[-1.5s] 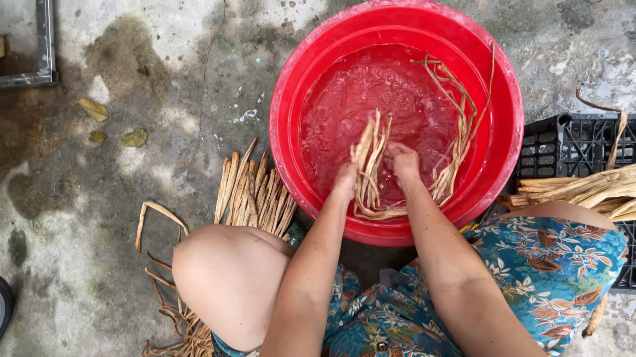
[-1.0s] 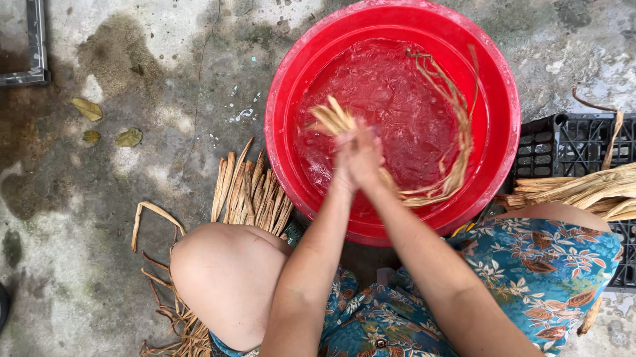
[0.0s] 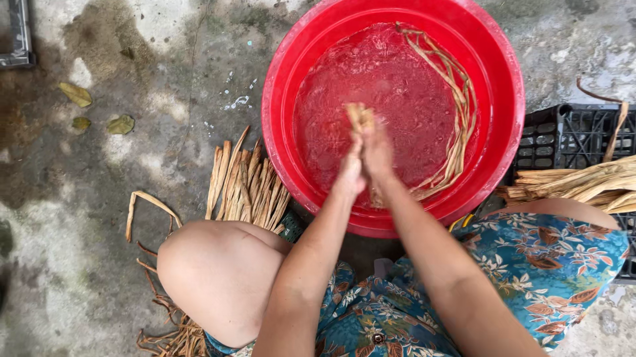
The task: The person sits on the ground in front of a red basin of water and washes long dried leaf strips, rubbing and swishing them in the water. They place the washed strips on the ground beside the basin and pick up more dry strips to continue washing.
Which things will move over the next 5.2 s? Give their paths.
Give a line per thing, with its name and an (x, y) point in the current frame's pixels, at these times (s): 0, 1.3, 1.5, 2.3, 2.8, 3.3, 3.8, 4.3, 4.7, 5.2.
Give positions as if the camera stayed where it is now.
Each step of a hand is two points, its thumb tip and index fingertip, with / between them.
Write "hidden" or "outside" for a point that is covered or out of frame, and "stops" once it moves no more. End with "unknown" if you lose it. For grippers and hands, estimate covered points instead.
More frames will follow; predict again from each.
bunch of long dried leaf strips: (443, 178) (433, 182) (436, 183) (437, 183) (429, 180) (432, 183) (436, 181) (435, 175) (438, 178) (436, 169)
left hand: (350, 126)/(367, 124) (346, 123)/(345, 119) (342, 127)/(343, 117) (365, 138)/(368, 137) (358, 128)/(355, 123) (371, 133)/(370, 128) (373, 137)/(375, 134) (377, 170)/(377, 158) (372, 151)/(376, 151) (374, 147)/(363, 138)
right hand: (369, 132)/(365, 131) (368, 142)/(366, 140) (366, 144)/(365, 143) (378, 140)/(373, 140) (359, 154)/(360, 149) (378, 130)/(379, 126) (386, 126)/(381, 124) (385, 143)/(385, 137) (375, 123)/(370, 120) (382, 136)/(381, 133)

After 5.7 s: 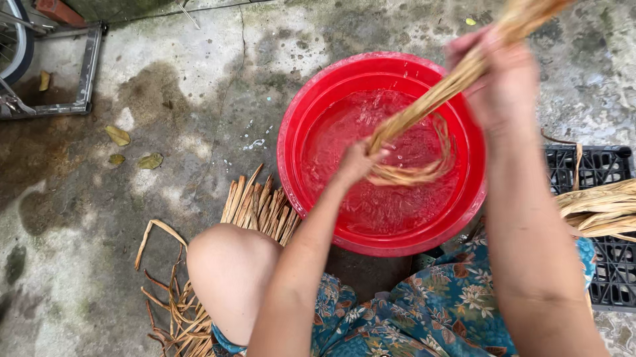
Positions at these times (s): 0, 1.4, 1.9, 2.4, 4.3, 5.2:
bunch of long dried leaf strips: (407, 117) (395, 139) (561, 171) outside hidden hidden
bunch of long dried leaf strips: hidden hidden hidden hidden (245, 251) (206, 135)
left hand: (387, 154)/(386, 151) (350, 126)/(351, 124) (356, 126)/(357, 112) (344, 136)/(348, 126) (257, 238)/(234, 236) (217, 146)/(205, 143)
right hand: (490, 33)/(484, 38) (432, 132)/(434, 126) unknown

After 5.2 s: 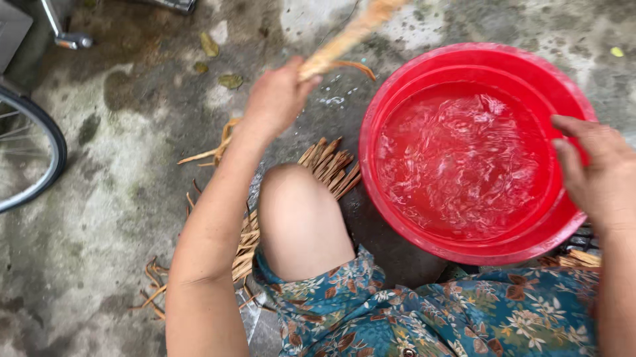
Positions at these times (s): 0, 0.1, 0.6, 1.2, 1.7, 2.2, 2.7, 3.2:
bunch of long dried leaf strips: (303, 71) (365, 77) (475, 101) (461, 135) (467, 128) (457, 121) (454, 120) (433, 133)
left hand: (317, 84)/(305, 77) (366, 90)/(357, 78) (438, 92)/(452, 85) (423, 189)/(412, 173) (430, 177)/(426, 180) (441, 173)/(450, 186) (425, 168)/(434, 176) (434, 187)/(437, 191)
right hand: (552, 152)/(567, 126) (517, 157)/(541, 122) (509, 141)/(518, 142) (478, 178)/(485, 177) (449, 183)/(450, 186) (450, 174)/(457, 170) (435, 171)/(446, 164) (449, 183)/(452, 187)

